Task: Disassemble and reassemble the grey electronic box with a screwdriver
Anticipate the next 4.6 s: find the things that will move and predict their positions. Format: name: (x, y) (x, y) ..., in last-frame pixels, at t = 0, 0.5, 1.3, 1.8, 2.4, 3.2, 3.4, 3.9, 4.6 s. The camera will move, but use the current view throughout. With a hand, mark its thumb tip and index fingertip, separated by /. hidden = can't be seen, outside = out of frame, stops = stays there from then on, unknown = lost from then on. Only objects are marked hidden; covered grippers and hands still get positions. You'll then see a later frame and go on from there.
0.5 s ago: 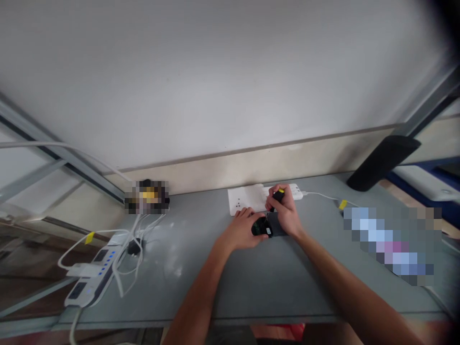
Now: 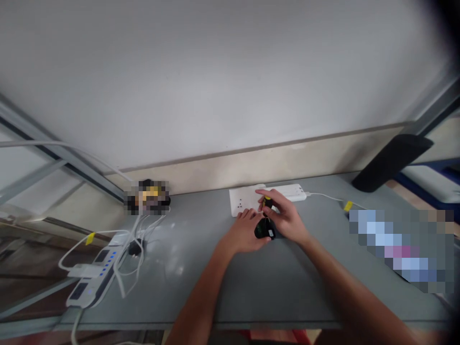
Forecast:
black and yellow screwdriver: (267, 206) (271, 205) (274, 208) (277, 208) (274, 206) (275, 205) stops
right hand: (264, 207)/(256, 195) (274, 199)/(265, 195) (277, 197)/(272, 203) (278, 196)/(278, 204) (278, 197)/(269, 196) (279, 194)/(273, 194) (281, 193)/(272, 196) (275, 198)/(272, 199) (280, 194)/(270, 191)

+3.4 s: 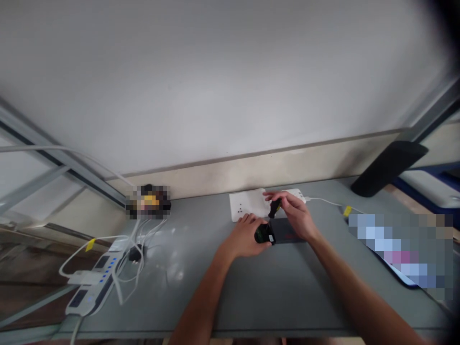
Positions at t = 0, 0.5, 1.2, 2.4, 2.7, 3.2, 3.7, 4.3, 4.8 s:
right hand: (281, 200)/(272, 202) (275, 205)/(272, 206) (280, 200)/(270, 197) (276, 204)/(270, 204) (281, 203)/(275, 209) (286, 204)/(283, 212) (288, 192)/(275, 197) (282, 196)/(272, 196) (289, 191)/(276, 196)

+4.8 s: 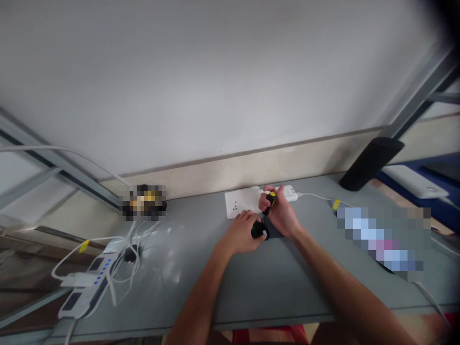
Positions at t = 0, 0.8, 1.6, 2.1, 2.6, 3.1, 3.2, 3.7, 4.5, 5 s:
black and yellow screwdriver: (269, 202) (271, 200) (275, 199) (277, 198) (278, 202) (274, 198) (269, 199) (258, 205) (254, 208) (244, 208)
left hand: (264, 238)/(261, 226) (263, 236)/(262, 225) (259, 230)/(261, 227) (245, 211)/(248, 211) (247, 207)/(250, 207) (250, 228)/(253, 220) (243, 223)/(246, 221) (236, 224)/(241, 227) stops
right hand: (279, 185)/(268, 192) (276, 189)/(270, 192) (281, 186)/(276, 193) (287, 183)/(284, 188) (286, 184)/(284, 189) (286, 183)/(281, 189) (280, 185)/(274, 191) (269, 192)/(263, 197) (258, 201)/(253, 203) (245, 200)/(240, 201)

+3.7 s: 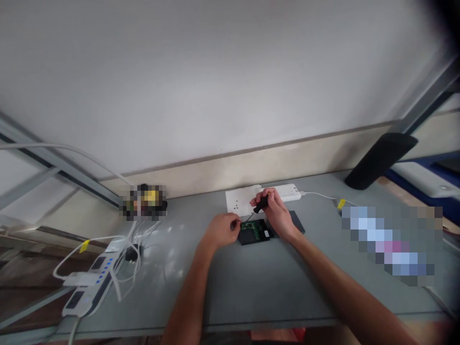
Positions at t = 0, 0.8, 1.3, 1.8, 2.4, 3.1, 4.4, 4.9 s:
black and yellow screwdriver: (259, 205) (255, 208) (245, 208) (248, 206) (246, 212) stops
right hand: (270, 192)/(265, 197) (259, 202)/(254, 204) (246, 200)/(240, 202) (253, 200)/(245, 197) (251, 204)/(241, 209) (250, 204)/(242, 204) (244, 211)/(238, 208) (247, 207)/(246, 206)

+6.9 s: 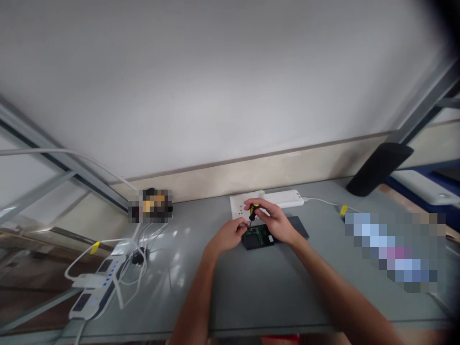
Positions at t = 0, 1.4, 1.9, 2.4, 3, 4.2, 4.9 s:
black and yellow screwdriver: (253, 214) (257, 210) (266, 202) (283, 195) (284, 195) (286, 196) (286, 229)
left hand: (245, 228)/(249, 230) (246, 230)/(249, 231) (251, 223)/(252, 222) (257, 216)/(259, 219) (256, 217)/(257, 219) (259, 209)/(258, 208) (255, 251)/(251, 227)
right hand: (256, 210)/(246, 205) (256, 207)/(252, 201) (267, 197)/(268, 190) (287, 188)/(290, 184) (288, 189)/(288, 184) (288, 188)/(289, 185) (269, 248)/(255, 227)

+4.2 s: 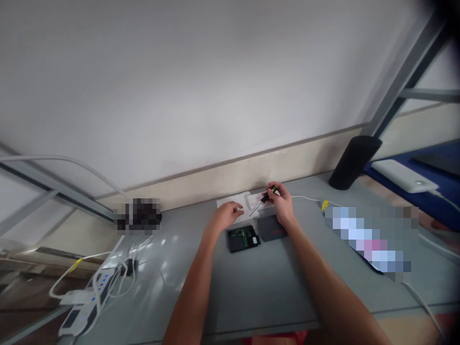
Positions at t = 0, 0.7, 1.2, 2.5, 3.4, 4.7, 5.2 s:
black and yellow screwdriver: (267, 196) (267, 229) (267, 260) (273, 227) (274, 227) (265, 245) (267, 248)
green circuit board: (245, 236) (243, 236) (254, 263) (253, 262) (253, 262) (252, 258) (249, 257)
left hand: (243, 211)/(244, 210) (239, 254)/(234, 230) (235, 249)/(224, 222) (233, 248)/(226, 224) (241, 256)/(239, 240) (231, 244)/(230, 229) (231, 245)/(230, 228)
right hand: (267, 189)/(270, 185) (253, 249)/(240, 230) (263, 275)/(253, 259) (268, 226)/(262, 219) (270, 226)/(263, 220) (256, 252)/(254, 249) (263, 269)/(251, 250)

